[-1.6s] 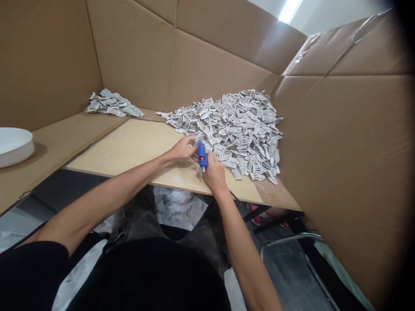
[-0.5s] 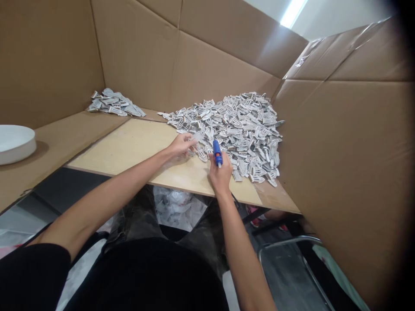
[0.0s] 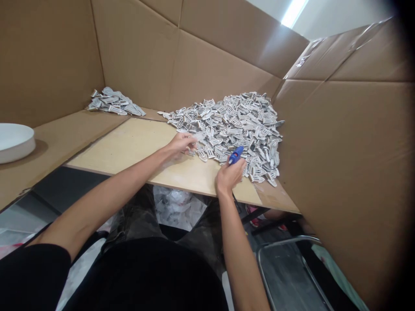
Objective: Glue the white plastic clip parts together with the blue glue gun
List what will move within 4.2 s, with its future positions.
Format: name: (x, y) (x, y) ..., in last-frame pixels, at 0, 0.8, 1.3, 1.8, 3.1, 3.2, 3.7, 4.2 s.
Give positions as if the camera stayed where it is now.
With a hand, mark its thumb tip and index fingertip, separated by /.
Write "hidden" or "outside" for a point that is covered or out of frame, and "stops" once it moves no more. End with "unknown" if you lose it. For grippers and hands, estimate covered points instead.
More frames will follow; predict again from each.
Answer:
blue glue gun: (236, 155) (222, 155) (220, 153) (215, 154) (214, 155) (215, 155) (213, 155) (203, 159)
white plastic clip part: (200, 137) (193, 139) (195, 138) (197, 144) (198, 146) stops
left hand: (199, 140)/(195, 141) (196, 132)/(194, 136) (199, 141)/(194, 139) (199, 146)/(194, 146) (199, 148)/(195, 147) stops
right hand: (232, 159)/(233, 158) (220, 158)/(219, 159) (213, 153)/(220, 157) (207, 156)/(210, 163) (206, 156)/(209, 160) (206, 156)/(208, 161) (205, 156)/(209, 161) (204, 161)/(205, 162)

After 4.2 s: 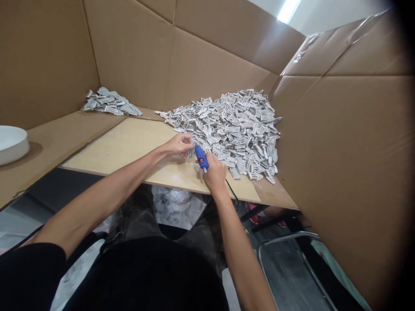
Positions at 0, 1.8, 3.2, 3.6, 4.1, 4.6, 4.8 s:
blue glue gun: (201, 157) (210, 154) (203, 152) (216, 151) stops
white plastic clip part: hidden (184, 149) (183, 137) (203, 155) (203, 154) (203, 150) (202, 148)
right hand: (202, 160)/(203, 160) (209, 158)/(210, 158) (203, 162)/(203, 157) (207, 157)/(211, 155) (208, 156)/(209, 153) (207, 155)/(212, 155) (207, 153)/(211, 157)

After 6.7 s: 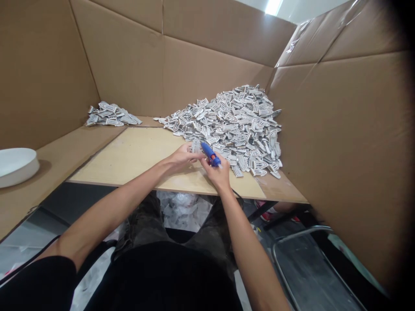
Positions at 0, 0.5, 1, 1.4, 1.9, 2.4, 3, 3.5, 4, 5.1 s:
blue glue gun: (210, 154) (210, 154) (210, 154) (210, 155) (210, 154) (210, 154) (222, 155) (224, 156) (224, 157) (222, 154)
white plastic clip part: (195, 146) (194, 145) (194, 146) (193, 147) (193, 147) (193, 147) (191, 154) (189, 158) (190, 155) hidden
left hand: (208, 158)/(200, 151) (202, 158)/(200, 154) (205, 158)/(199, 154) (205, 158)/(201, 155) (206, 158)/(200, 155) (207, 158)/(200, 154) (198, 150)/(198, 150) (197, 153)/(193, 156) (196, 160)/(195, 155) (212, 157)/(209, 159)
right hand: (202, 157)/(207, 162) (201, 156)/(204, 159) (202, 156)/(208, 163) (202, 157)/(207, 164) (202, 156)/(209, 164) (202, 156)/(206, 161) (213, 151)/(219, 163) (210, 153)/(218, 162) (208, 154)/(218, 163) (203, 154)/(214, 163)

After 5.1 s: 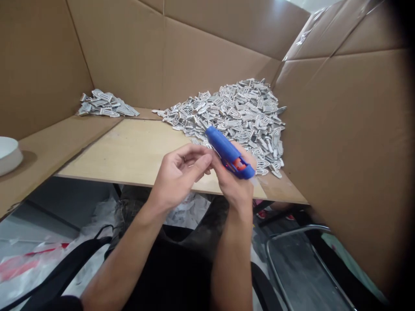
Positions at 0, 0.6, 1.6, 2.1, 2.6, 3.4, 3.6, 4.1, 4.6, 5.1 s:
blue glue gun: (228, 153) (240, 184) (239, 193) (240, 188) (235, 186) (243, 175) (242, 171) (230, 170) (266, 169) (274, 173)
left hand: (219, 157)/(213, 158) (212, 181)/(211, 176) (209, 181)/(207, 182) (211, 185)/(208, 177) (206, 176)/(200, 177) (182, 151)/(202, 166) (161, 146)/(200, 154) (157, 145)/(187, 151) (146, 145)/(180, 153) (168, 149)/(185, 161)
right hand: (208, 152)/(218, 162) (204, 173)/(221, 179) (205, 180)/(220, 184) (207, 178)/(220, 181) (203, 179)/(217, 180) (215, 162)/(229, 176) (218, 160)/(229, 176) (202, 172)/(210, 167) (236, 159)/(241, 163) (241, 165)/(249, 169)

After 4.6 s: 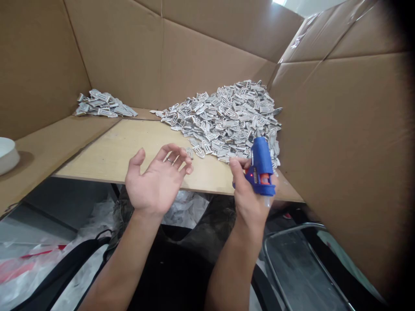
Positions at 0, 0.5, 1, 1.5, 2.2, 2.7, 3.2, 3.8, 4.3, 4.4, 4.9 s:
blue glue gun: (262, 166) (269, 170) (239, 171) (236, 169) (202, 143) (204, 144) (212, 139) (208, 142) (206, 141) stops
white plastic clip part: (190, 153) (190, 153) (190, 153) (190, 153) (189, 147) (191, 141) (188, 135) (196, 145) (194, 145) stops
left hand: (144, 143)/(178, 151) (166, 147)/(183, 159) (152, 151)/(156, 160) (179, 154)/(178, 152) (192, 158)/(192, 149) (197, 151)/(190, 150) (196, 143)/(193, 142) (199, 154)/(198, 152) stops
right hand: (233, 157)/(238, 161) (238, 163)/(245, 166) (222, 174)/(228, 174) (222, 171)/(226, 169) (198, 148)/(200, 148) (196, 147)/(202, 148) (202, 142)/(207, 144) (202, 144)/(209, 147) (200, 145)/(207, 148) stops

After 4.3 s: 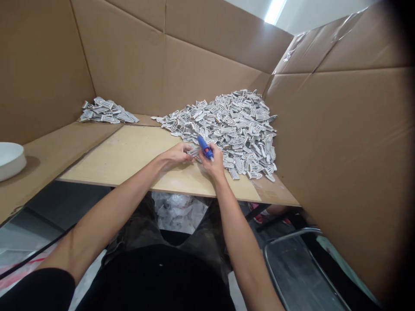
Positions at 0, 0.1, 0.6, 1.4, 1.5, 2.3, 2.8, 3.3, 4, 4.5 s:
blue glue gun: (205, 147) (204, 147) (203, 148) (205, 148) (203, 147) (203, 147) (203, 147) (192, 152) (205, 146) (203, 147)
white plastic clip part: (194, 151) (193, 152) (192, 151) (187, 139) (186, 139) (187, 141) stops
left hand: (195, 161)/(196, 159) (195, 161)/(196, 159) (197, 160)/(196, 158) (190, 141)/(186, 140) (192, 143)/(188, 139) (195, 146)/(192, 140) (196, 145)/(192, 140) unknown
right hand: (199, 151)/(206, 153) (199, 151)/(205, 153) (198, 152)/(205, 154) (196, 146)/(200, 152) (195, 147)/(198, 152) (196, 146)/(198, 152) (195, 147)/(196, 150) (190, 154)/(193, 150) (201, 144)/(202, 157) (198, 146)/(200, 157)

